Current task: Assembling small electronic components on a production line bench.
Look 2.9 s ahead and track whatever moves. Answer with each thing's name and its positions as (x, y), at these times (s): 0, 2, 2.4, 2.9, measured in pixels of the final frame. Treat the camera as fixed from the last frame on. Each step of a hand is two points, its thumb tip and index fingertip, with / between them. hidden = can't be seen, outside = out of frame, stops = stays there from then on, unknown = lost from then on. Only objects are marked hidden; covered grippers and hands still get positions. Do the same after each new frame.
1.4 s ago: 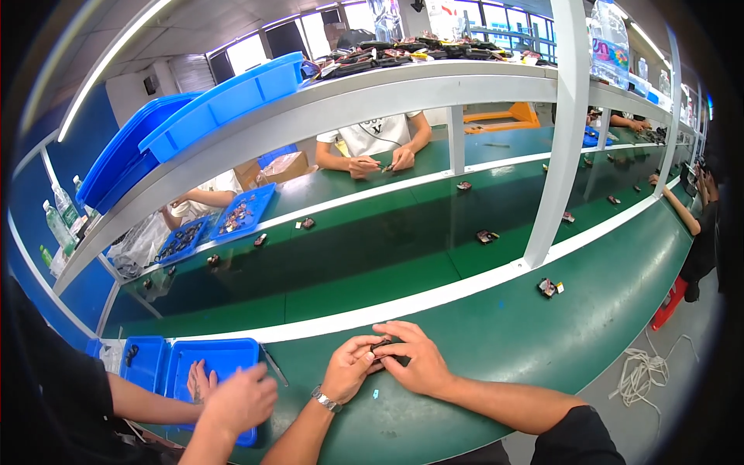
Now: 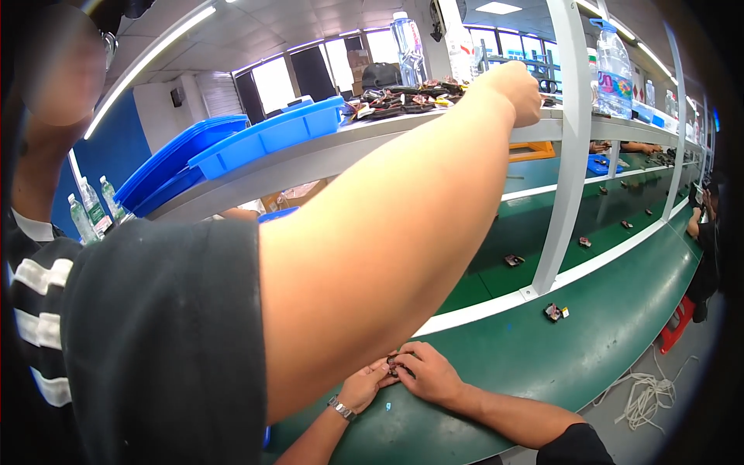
black electronic module housing: (393, 365) (404, 371) (399, 364) (411, 364)
left hand: (418, 294)/(421, 280) (309, 84)/(316, 77) (382, 112)/(388, 109) (463, 85)/(474, 82)

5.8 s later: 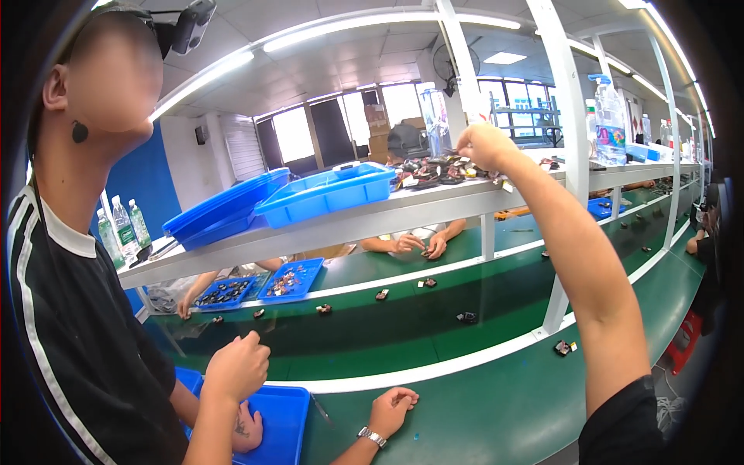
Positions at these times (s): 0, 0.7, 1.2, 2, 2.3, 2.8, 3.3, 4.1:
black module with red circuit board and battery: hidden (413, 326) (405, 342) (394, 334) (385, 333) (367, 328) (376, 319) (344, 309)
left hand: (409, 397)/(415, 395) (405, 335)/(422, 332) (397, 331)/(407, 313) (391, 324)/(394, 310) (382, 325)/(384, 312) (438, 380)/(437, 367) (426, 292)/(421, 276) (340, 312)/(332, 284)
right hand: (464, 153)/(461, 149) (451, 329)/(439, 326) (432, 344)/(416, 336) (459, 170)/(449, 160) (444, 185)/(444, 164) (433, 178)/(444, 160) (441, 177)/(439, 174) (440, 226)/(440, 175)

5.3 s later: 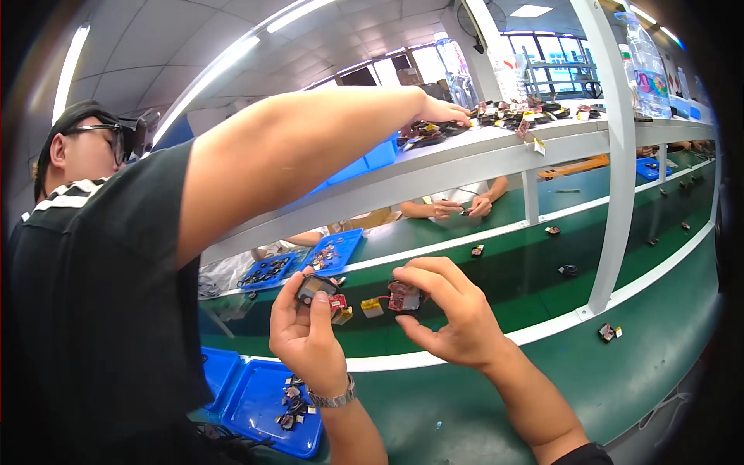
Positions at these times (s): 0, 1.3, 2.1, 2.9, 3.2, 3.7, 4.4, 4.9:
black module with red circuit board and battery: (321, 295) (346, 291) (427, 363) (447, 411) (446, 412) (447, 415) (448, 420) (457, 436)
black module with red circuit board and battery: (403, 295) (422, 279) (485, 371) (487, 416) (484, 416) (483, 416) (475, 416) (474, 419)
left hand: (321, 293)/(299, 271) (332, 285)/(319, 285) (415, 356)/(422, 348) (441, 405)/(450, 401) (436, 409)/(449, 403) (449, 418)/(458, 411) (444, 416)/(451, 405) (458, 431)/(463, 423)
right hand: (406, 318)/(400, 272) (416, 305)/(416, 258) (490, 386)/(475, 357) (499, 415)/(495, 410) (493, 420)/(489, 409) (492, 429)/(489, 418) (478, 430)/(478, 417) (486, 433)/(482, 427)

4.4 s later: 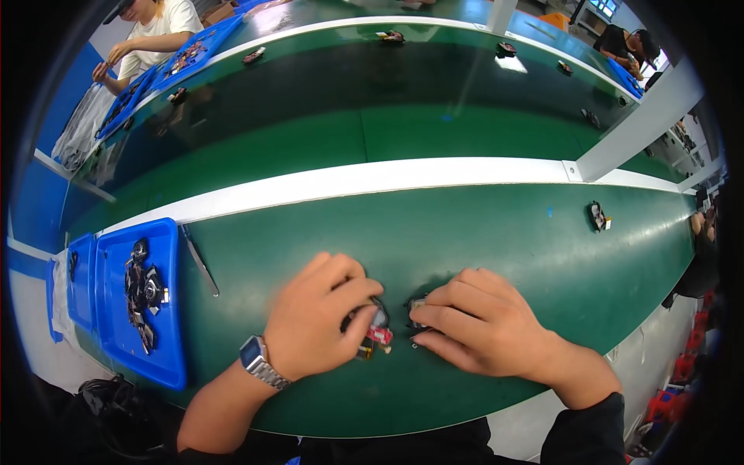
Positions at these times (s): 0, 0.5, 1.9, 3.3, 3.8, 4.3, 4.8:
black module with red circuit board and battery: (374, 325) (394, 360) (394, 360) (384, 335) (394, 357) (394, 361) (405, 367)
black module with red circuit board and battery: (418, 314) (417, 315) (410, 325) (444, 283) stops
left hand: (362, 306)/(373, 289) (390, 336)/(399, 327) (387, 336)/(394, 328) (358, 295)/(367, 285) (392, 343)/(388, 342) (393, 346)/(399, 337) (382, 352)/(402, 344)
right hand: (425, 340)/(426, 320) (434, 340)/(431, 333) (420, 347)/(409, 334) (418, 357)/(421, 351) (415, 354)/(413, 344) (416, 348)/(410, 328) (421, 348)/(408, 324)

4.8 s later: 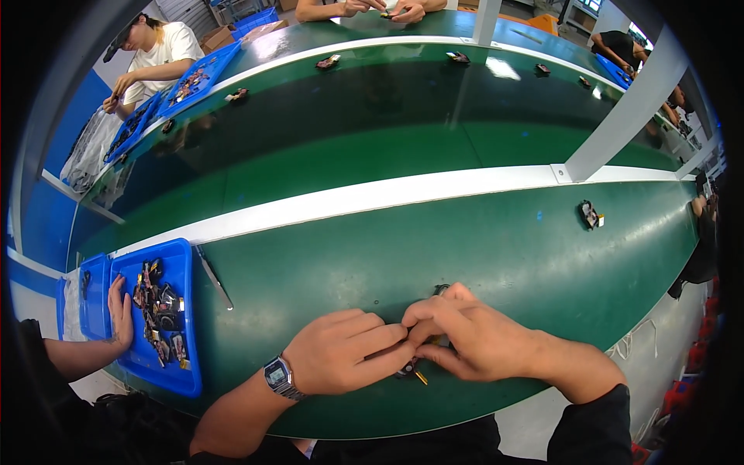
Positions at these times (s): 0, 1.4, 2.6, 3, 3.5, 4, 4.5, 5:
left hand: (389, 354)/(406, 346) (396, 349)/(401, 345) (388, 340)/(388, 338) (397, 351)/(400, 346) (396, 345)/(398, 343) (392, 337)/(400, 334) stops
right hand: (424, 350)/(410, 326) (428, 354)/(421, 352) (428, 355)/(422, 354) (428, 355)/(421, 353) (414, 356)/(413, 340) stops

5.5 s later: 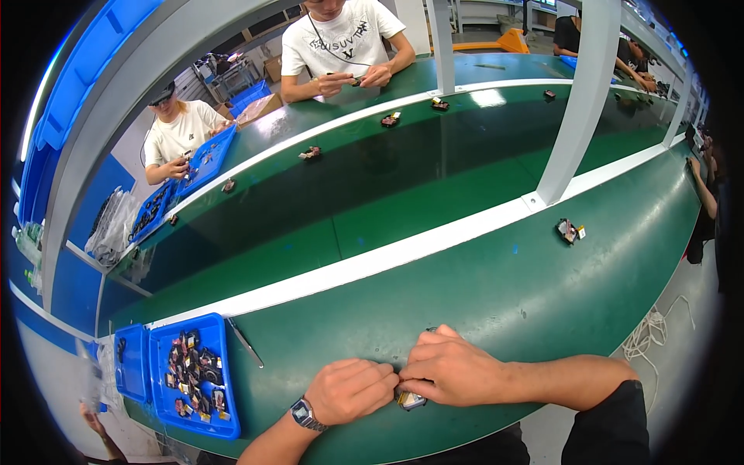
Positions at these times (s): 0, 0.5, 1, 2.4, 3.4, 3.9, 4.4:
black module with red circuit board and battery: (410, 399) (411, 398) (412, 399) (414, 392) (372, 411) stops
left hand: (388, 383)/(392, 377) (390, 387)/(395, 381) (392, 386)/(394, 378) (352, 407)/(349, 404) (360, 409)/(356, 404) (358, 411)/(358, 404) (360, 415)/(359, 407)
right hand: (405, 389)/(409, 384) (406, 390)/(410, 385) (404, 392)/(408, 386) (418, 367)/(407, 361) (385, 417)/(375, 412) stops

